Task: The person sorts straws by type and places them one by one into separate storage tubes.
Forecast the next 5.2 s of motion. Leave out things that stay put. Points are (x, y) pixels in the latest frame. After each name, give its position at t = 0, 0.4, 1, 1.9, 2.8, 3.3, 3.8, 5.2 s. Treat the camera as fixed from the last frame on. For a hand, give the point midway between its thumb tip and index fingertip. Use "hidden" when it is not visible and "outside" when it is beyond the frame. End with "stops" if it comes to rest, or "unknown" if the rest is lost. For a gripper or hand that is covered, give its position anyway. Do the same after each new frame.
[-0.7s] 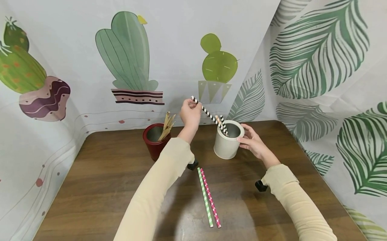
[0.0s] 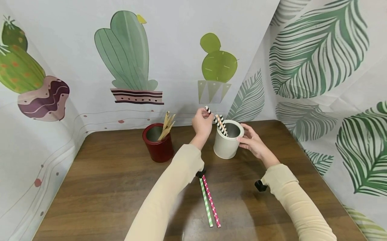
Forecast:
light green striped straw: (206, 199) (206, 199) (206, 199) (206, 199) (206, 199) (205, 198) (193, 190) (203, 157)
left hand: (211, 112) (218, 119) (220, 124) (208, 142) (201, 172) (202, 176) (195, 171) (200, 140)

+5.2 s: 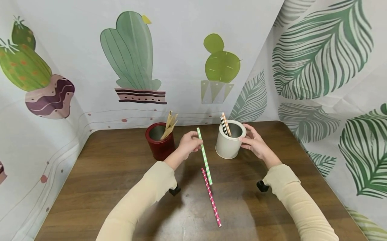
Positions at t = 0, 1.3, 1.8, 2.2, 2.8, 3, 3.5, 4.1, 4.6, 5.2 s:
light green striped straw: (205, 156) (215, 115) (219, 121) (222, 125) stops
left hand: (202, 139) (205, 103) (214, 111) (221, 120) (221, 124) (219, 124) (211, 138) (206, 159) (207, 171) (207, 173)

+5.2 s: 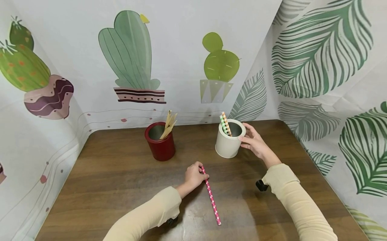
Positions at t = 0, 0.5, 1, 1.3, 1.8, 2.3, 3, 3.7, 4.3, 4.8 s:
pink patterned straw: (211, 195) (205, 195) (203, 195) (207, 188) (211, 172) (221, 144) (214, 111) (219, 121) (223, 126) (222, 127)
left hand: (207, 172) (206, 172) (206, 170) (207, 162) (209, 147) (211, 121) (203, 93) (213, 109) (223, 120) (223, 123)

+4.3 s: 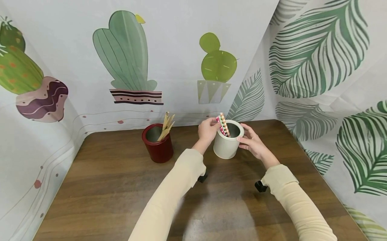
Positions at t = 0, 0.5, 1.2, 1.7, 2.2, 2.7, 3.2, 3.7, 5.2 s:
teal polka-dot straw: hidden hidden hidden hidden (305, 209) (305, 209) (305, 209) (305, 209) (309, 201)
left hand: (220, 121) (221, 124) (225, 132) stops
right hand: (240, 131) (240, 131) (240, 131) (242, 130) (263, 135) (276, 154) (290, 167) (295, 177) (300, 174)

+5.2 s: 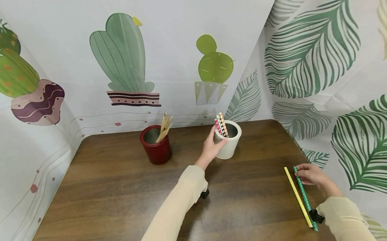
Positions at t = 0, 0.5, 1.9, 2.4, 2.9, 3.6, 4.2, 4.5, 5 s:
teal polka-dot straw: (305, 198) (306, 190) (273, 140) (265, 117) (248, 117) (237, 124) (233, 126) stops
right hand: (297, 173) (298, 164) (287, 118) (285, 100) (262, 102) (241, 113) (236, 119) (242, 120) (260, 128)

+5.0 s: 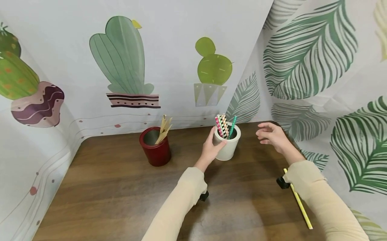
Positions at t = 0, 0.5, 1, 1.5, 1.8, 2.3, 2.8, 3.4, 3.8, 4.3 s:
yellow straw: (298, 199) (298, 199) (298, 199) (298, 199) (298, 198) (297, 195) (283, 182) (274, 164) (268, 155) (263, 136)
right hand: (259, 130) (279, 145) (288, 161) (290, 172) (289, 176) (289, 177) (280, 159) (276, 143) (271, 135) (271, 117)

